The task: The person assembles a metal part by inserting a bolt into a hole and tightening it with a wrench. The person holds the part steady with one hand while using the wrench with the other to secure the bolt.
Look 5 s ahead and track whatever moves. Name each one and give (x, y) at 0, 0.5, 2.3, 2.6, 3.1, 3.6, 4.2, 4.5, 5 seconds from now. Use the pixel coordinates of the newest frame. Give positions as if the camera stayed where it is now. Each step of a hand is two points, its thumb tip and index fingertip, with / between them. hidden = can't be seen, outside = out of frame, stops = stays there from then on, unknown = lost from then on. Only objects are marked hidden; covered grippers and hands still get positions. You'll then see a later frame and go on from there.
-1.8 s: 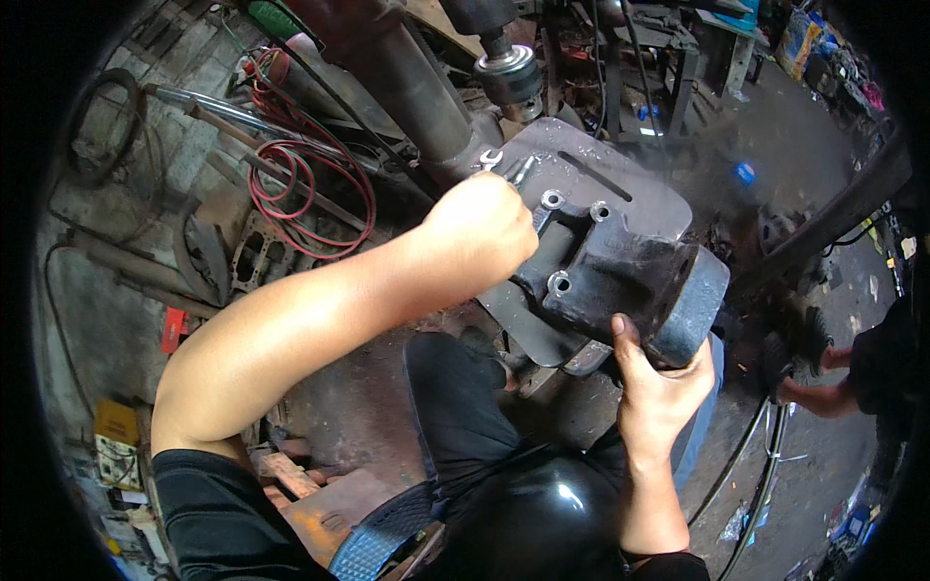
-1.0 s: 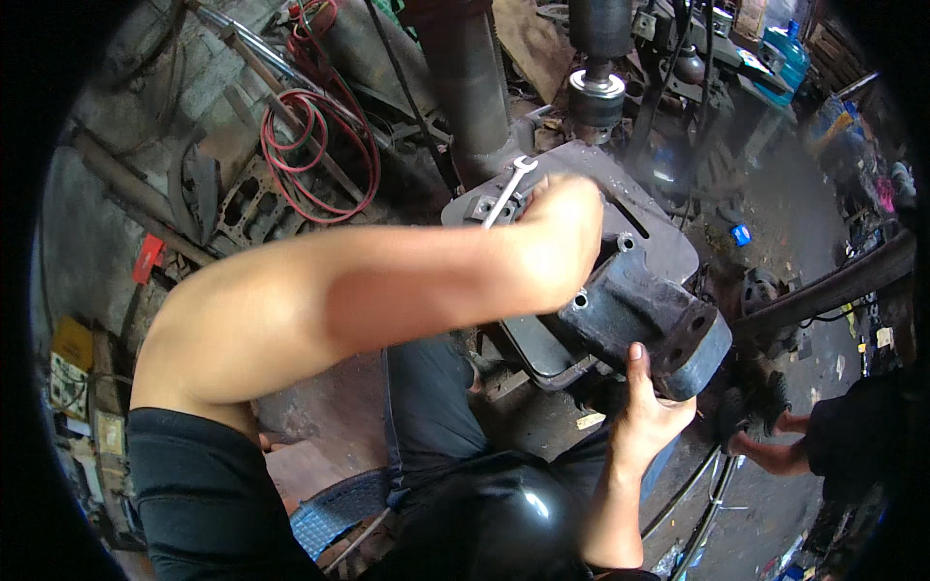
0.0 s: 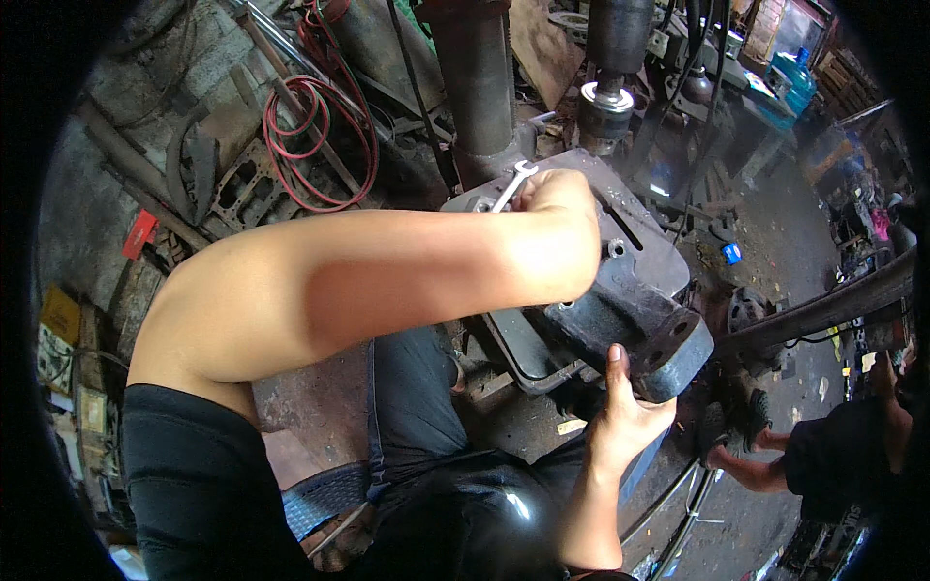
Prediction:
dark cast metal bracket: (625, 317) (621, 307) (632, 329) (634, 330) (633, 344) hidden hidden hidden hidden
left hand: (510, 260)/(517, 246) (513, 261)/(505, 237) (530, 344)/(531, 328) (531, 343)/(535, 330) unknown
right hand: (618, 349)/(641, 339) (619, 343)/(643, 334) (664, 386)/(721, 366) (664, 385)/(714, 372) (629, 397)/(671, 403) unknown

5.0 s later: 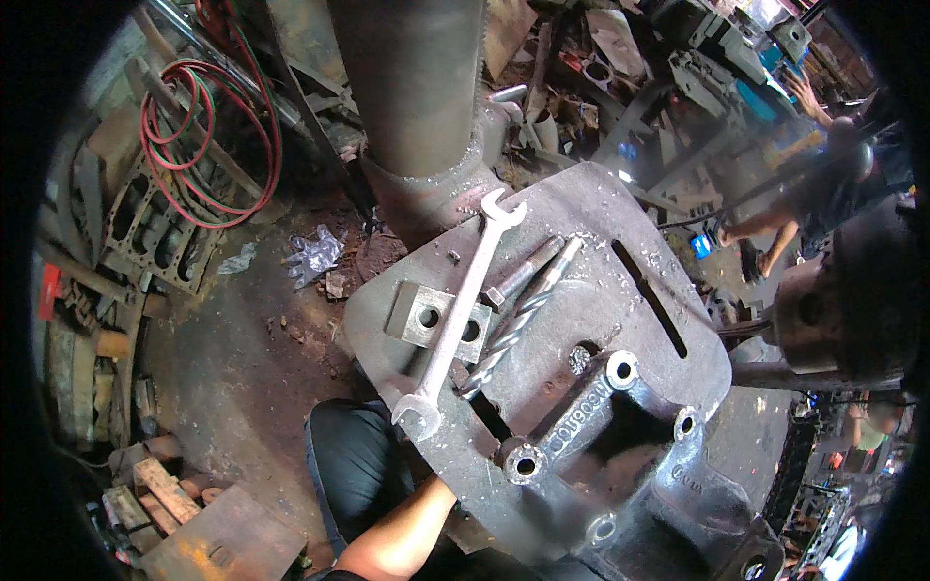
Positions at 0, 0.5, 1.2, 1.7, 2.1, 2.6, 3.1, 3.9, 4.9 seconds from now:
dark cast metal bracket: hidden hidden (658, 476) (659, 470) (663, 466) (670, 455) (675, 447) (685, 448) (717, 437)

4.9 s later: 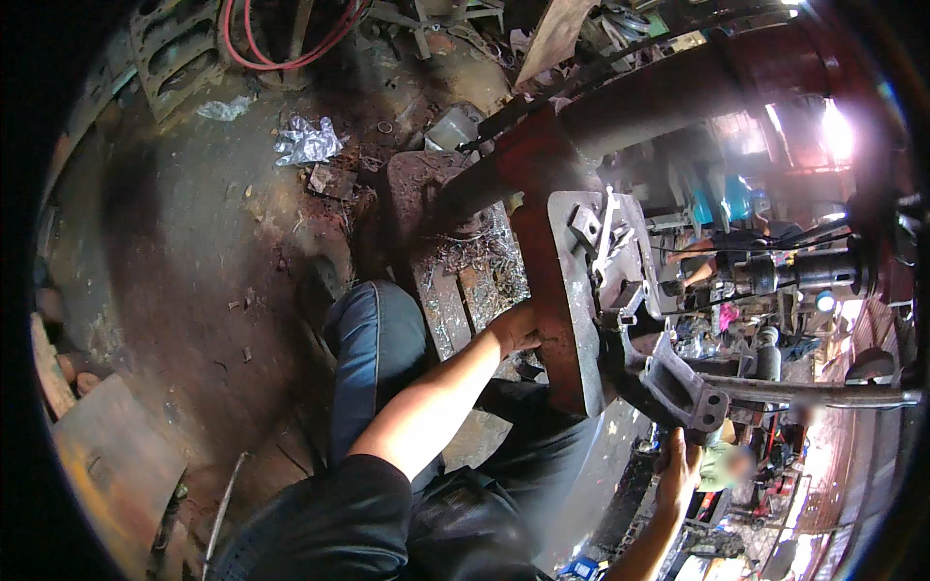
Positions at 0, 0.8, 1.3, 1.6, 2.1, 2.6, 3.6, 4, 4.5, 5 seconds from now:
dark cast metal bracket: (661, 366) (634, 378) stops
long steel bolt: (622, 320) (611, 317) (603, 320) (602, 322) (600, 320) (601, 321) (599, 319) stops
left hand: (559, 309)/(569, 305) (556, 302)/(567, 305) (545, 303)/(553, 307) (540, 303)/(550, 309) (543, 297)/(556, 307) stops
right hand: (679, 431)/(673, 437) (656, 364)/(654, 339) (637, 333)/(634, 310) (635, 334)/(633, 316) (633, 336)/(631, 320) (630, 330)/(641, 323) (665, 340)/(645, 319) (663, 338)/(647, 324) (662, 343)/(646, 327) (628, 332)/(636, 316)

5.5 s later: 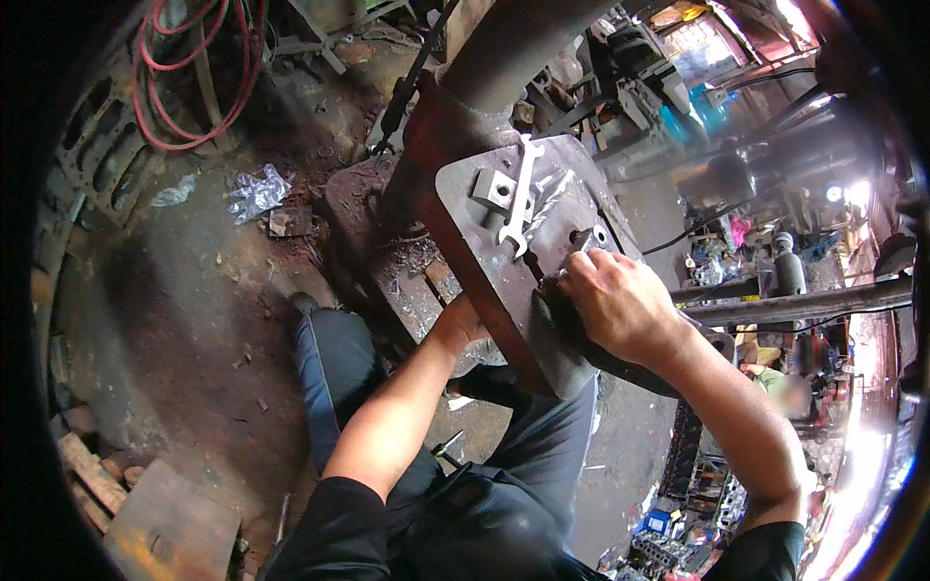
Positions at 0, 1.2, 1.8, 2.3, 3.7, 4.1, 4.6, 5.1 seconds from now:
silver open-end wrench: (522, 196) (522, 196) (522, 196) (522, 196) (509, 180) (489, 181) (511, 185) (495, 176)
long steel bolt: hidden hidden hidden (492, 268) (556, 275) (556, 275) (556, 275) hidden
left hand: (500, 272)/(516, 276) (495, 262)/(515, 252) (488, 251)/(515, 252) (447, 269)/(466, 274) (487, 210)/(464, 178) (463, 207)/(459, 176) (484, 204)/(481, 178) (482, 202)/(473, 185)
right hand: (570, 288)/(583, 277) (548, 271)/(566, 300) (544, 266)/(559, 284) (542, 454)/(560, 441) (559, 411)/(560, 410) (564, 419)/(566, 419) (573, 433)/(578, 422) (541, 270)/(566, 289)

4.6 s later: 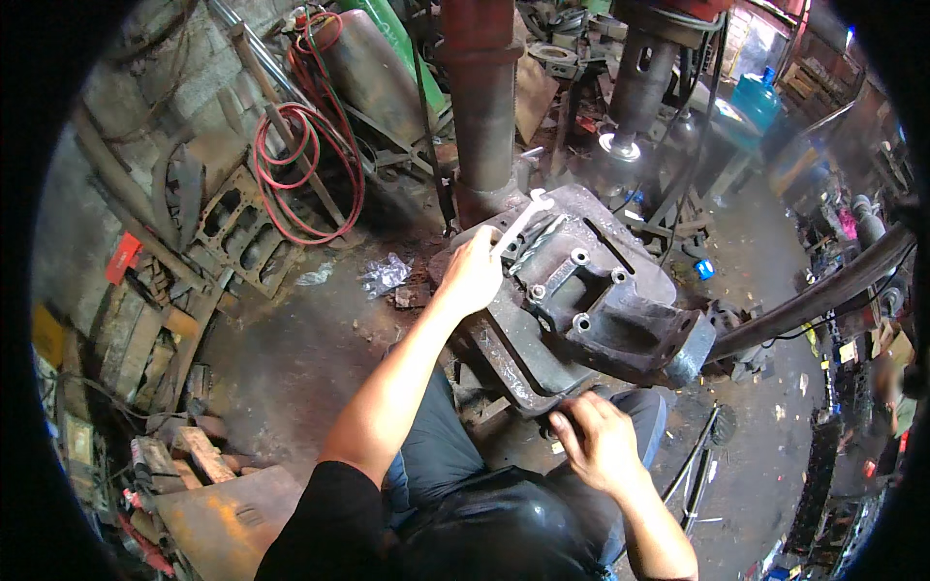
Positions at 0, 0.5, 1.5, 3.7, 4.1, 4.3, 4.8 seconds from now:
silver open-end wrench: (509, 237) (501, 234) (513, 214) (512, 216) (512, 216) (506, 217) (498, 205)
long steel bolt: (538, 292) hidden hidden hidden (597, 310) (606, 310) (600, 304)
left hand: (493, 255)/(491, 238) (495, 254)/(490, 244) (496, 219)/(494, 200) (558, 315)/(565, 303) (561, 322)/(567, 308) (568, 328)/(571, 310) (565, 321)/(570, 313)
right hand: (557, 420)/(568, 415) (528, 292)/(561, 305) (538, 297)/(561, 297) (548, 298)/(577, 300) (538, 239)/(545, 229) (514, 225)/(501, 209) (482, 142)/(481, 166)

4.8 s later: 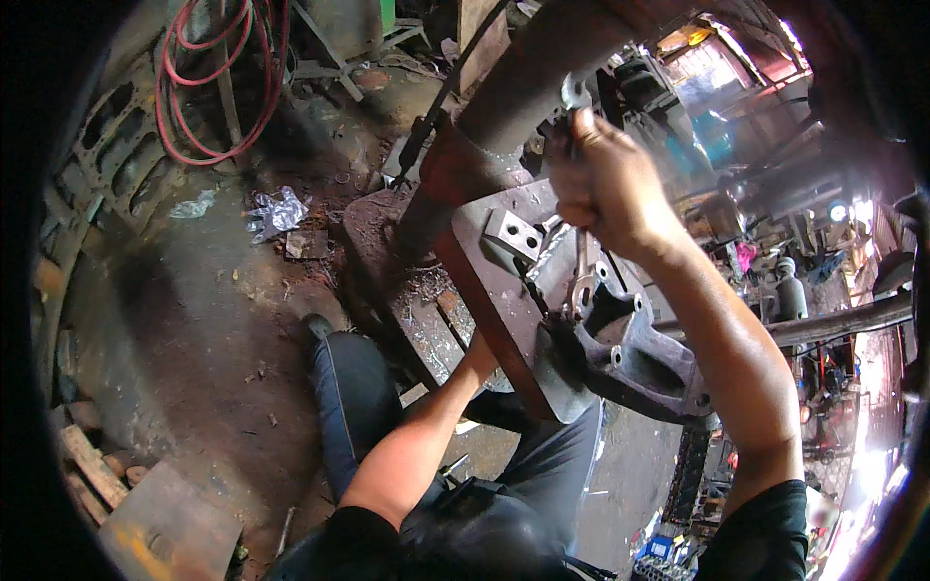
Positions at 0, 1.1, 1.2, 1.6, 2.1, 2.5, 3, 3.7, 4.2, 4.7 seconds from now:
silver open-end wrench: (580, 203) (579, 249) (561, 247) (554, 444) (622, 308) (612, 315) (627, 309) (623, 308) (619, 306) (614, 308)
long steel bolt: (575, 311) (576, 316) (572, 315) (562, 316) (558, 311) (555, 307) (551, 303) (545, 309) hidden hidden
left hand: (529, 320)/(534, 310) (522, 314)/(524, 286) (527, 317)/(532, 299) (523, 317)/(532, 306) (527, 313)/(532, 309) (517, 312)/(527, 308) (529, 310)/(535, 295) (519, 309)/(525, 293) (517, 308)/(529, 300) (516, 310)/(524, 301)
right hand: (578, 109)/(563, 138) (567, 167)/(560, 191) (524, 165)/(524, 195) (534, 495)/(540, 485) (566, 317)/(592, 320) (573, 323)/(584, 317) (584, 324)/(588, 303) (569, 323)/(577, 292) (576, 331)/(585, 300) (578, 336)/(574, 299)

